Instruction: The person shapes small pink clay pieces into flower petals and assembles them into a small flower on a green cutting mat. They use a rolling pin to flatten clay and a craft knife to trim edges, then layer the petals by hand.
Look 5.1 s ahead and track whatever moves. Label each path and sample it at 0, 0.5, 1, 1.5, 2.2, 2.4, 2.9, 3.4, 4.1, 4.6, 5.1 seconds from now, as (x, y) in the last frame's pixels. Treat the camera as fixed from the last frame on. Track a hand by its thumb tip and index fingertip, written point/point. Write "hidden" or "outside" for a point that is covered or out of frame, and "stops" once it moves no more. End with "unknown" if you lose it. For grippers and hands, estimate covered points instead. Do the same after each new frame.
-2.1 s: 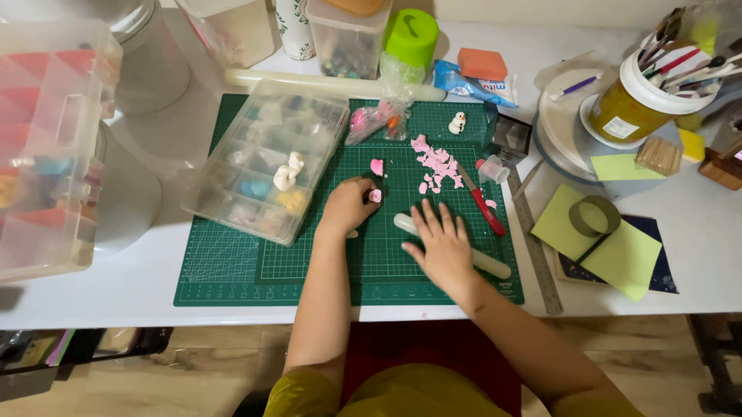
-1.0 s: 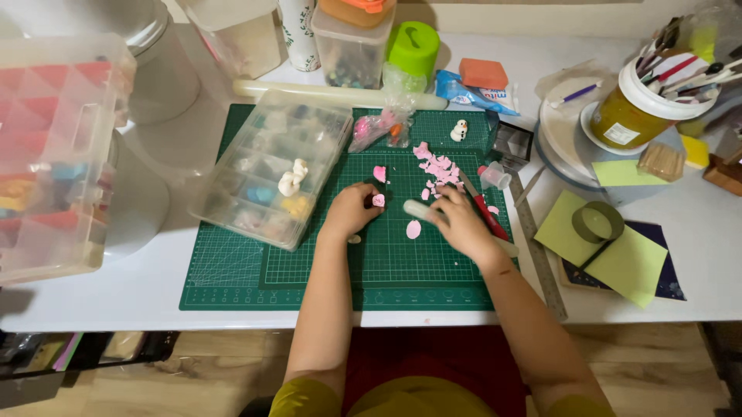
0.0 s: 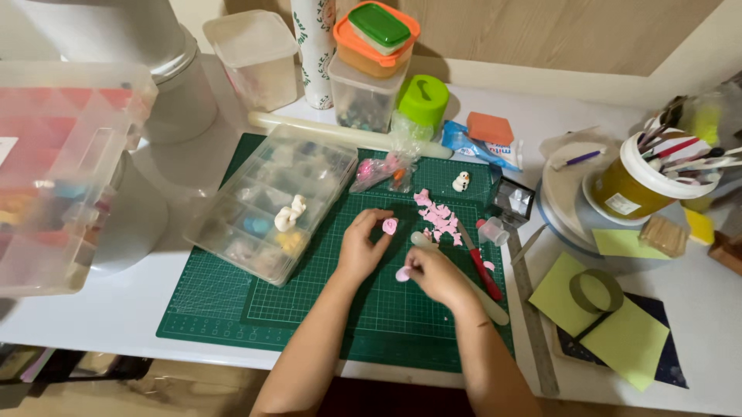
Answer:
pink clay flower: (390, 226) (407, 235) (408, 234) (408, 235) (408, 236) (408, 236) (404, 234) (408, 231) (403, 229) (404, 231) (409, 235)
flat oval pink clay petal: (403, 273) (429, 226) (419, 233) (415, 231) (416, 224) (410, 226) (412, 225) (414, 225) hidden hidden (416, 224)
left hand: (392, 234)/(393, 218) (409, 242)/(412, 227) (412, 243)/(408, 217) stops
right hand: (409, 271)/(407, 269) (430, 229)/(429, 219) (417, 232)/(416, 225) (416, 230)/(413, 224) (421, 229)/(417, 221) (419, 230)/(413, 224) (415, 232)/(408, 227) (420, 230)/(417, 222) (413, 234)/(409, 226) (415, 232)/(411, 227) (423, 229)/(420, 223)

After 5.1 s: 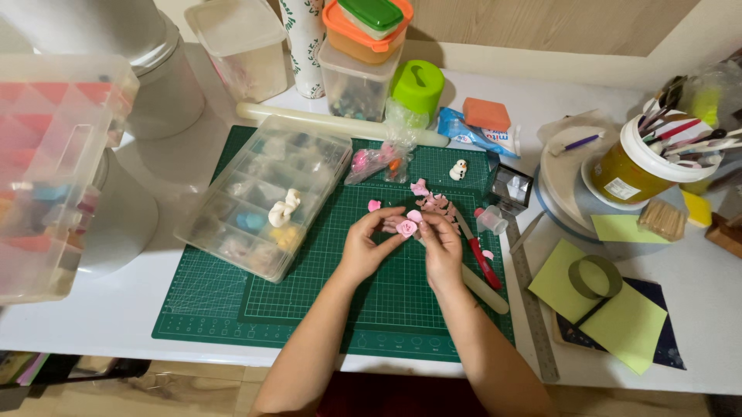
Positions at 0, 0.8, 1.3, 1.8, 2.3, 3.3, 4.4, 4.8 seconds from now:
pink clay flower: (407, 228) (408, 226) (406, 223) (406, 221) (408, 227) (405, 223) (388, 212) (386, 208)
left hand: (409, 236)/(404, 210) (405, 236)/(404, 214) (403, 232)/(401, 216) (410, 230)/(404, 214) (410, 236)/(403, 211) (407, 235)/(403, 219) (393, 221)/(387, 208) (396, 221)/(390, 207)
right hand: (421, 221)/(418, 215) (419, 225)/(412, 221) (415, 224)/(409, 218) (412, 226)/(411, 215) (417, 224)/(412, 220) (415, 225)/(413, 220) (391, 241)/(391, 216) (396, 238)/(391, 215)

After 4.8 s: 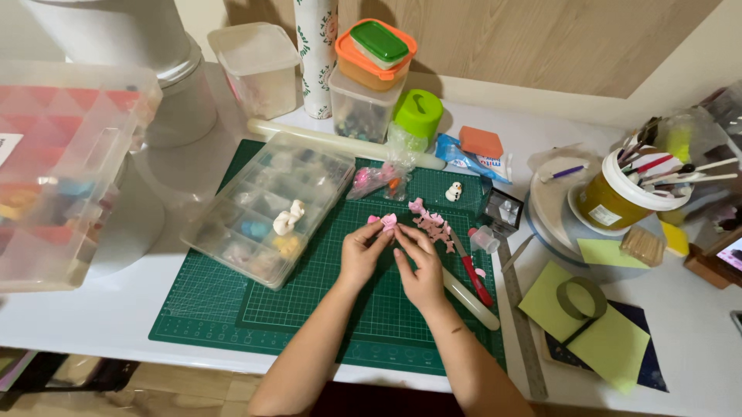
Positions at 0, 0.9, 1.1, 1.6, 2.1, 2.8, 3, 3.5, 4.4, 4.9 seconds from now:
pink clay flower: (388, 221) (398, 244) (397, 243) (394, 232) (400, 238) (363, 219) (357, 244) (351, 241) stops
bunch of pink clay scraps: (435, 227) (435, 227) (435, 227) (435, 227) (435, 227) (435, 227) (435, 227) (422, 223) (408, 264) (412, 266)
left hand: (396, 235)/(391, 222) (403, 247)/(404, 240) (403, 246)/(404, 238) (401, 240)/(402, 227) (401, 244)/(387, 201) (371, 227)/(361, 219) (357, 251)/(353, 243) (352, 258)/(348, 221) (387, 264)/(396, 248) (402, 283)/(411, 253)
right hand: (396, 249)/(393, 227) (409, 241)/(410, 240) (409, 242)/(408, 241) (408, 242)/(406, 233) (408, 240)/(408, 226) (463, 232)/(462, 223) (454, 239)/(456, 229) (425, 239)/(427, 218) (426, 268)/(419, 250) (439, 262)/(427, 247)

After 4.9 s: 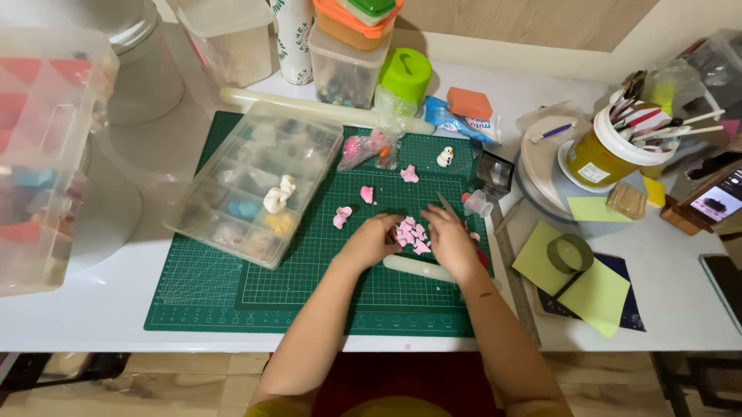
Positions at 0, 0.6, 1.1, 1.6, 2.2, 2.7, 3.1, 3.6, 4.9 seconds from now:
short white rolling pin: (441, 272) (441, 272) (441, 272) (441, 272) (441, 272) (441, 272) (441, 272) (441, 272) (499, 263)
bunch of pink clay scraps: (412, 235) (413, 239) (417, 239) (416, 237) (421, 239) (416, 234) (440, 242) (427, 238) (415, 240)
left hand: (398, 251)/(405, 221) (394, 249)/(402, 222) (407, 248)/(408, 209) (404, 239)/(404, 216) (402, 236)/(404, 215) (397, 229)/(399, 212) (393, 223)/(396, 211) (397, 226)/(401, 214) (411, 246)/(413, 232)
right hand: (434, 228)/(421, 214) (431, 248)/(417, 226) (419, 243)/(404, 232) (408, 245)/(403, 238) (423, 250)/(411, 227) (408, 241)/(403, 237) (424, 255)/(414, 234) (415, 239)/(406, 215) (457, 262)/(468, 247)

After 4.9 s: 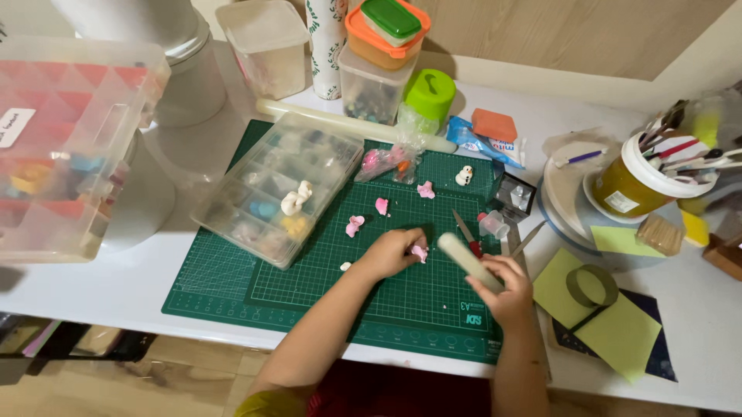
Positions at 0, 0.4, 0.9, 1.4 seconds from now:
left hand: (421, 261)/(425, 247) (427, 270)/(427, 251) (431, 247)/(424, 254) (426, 242)/(432, 239)

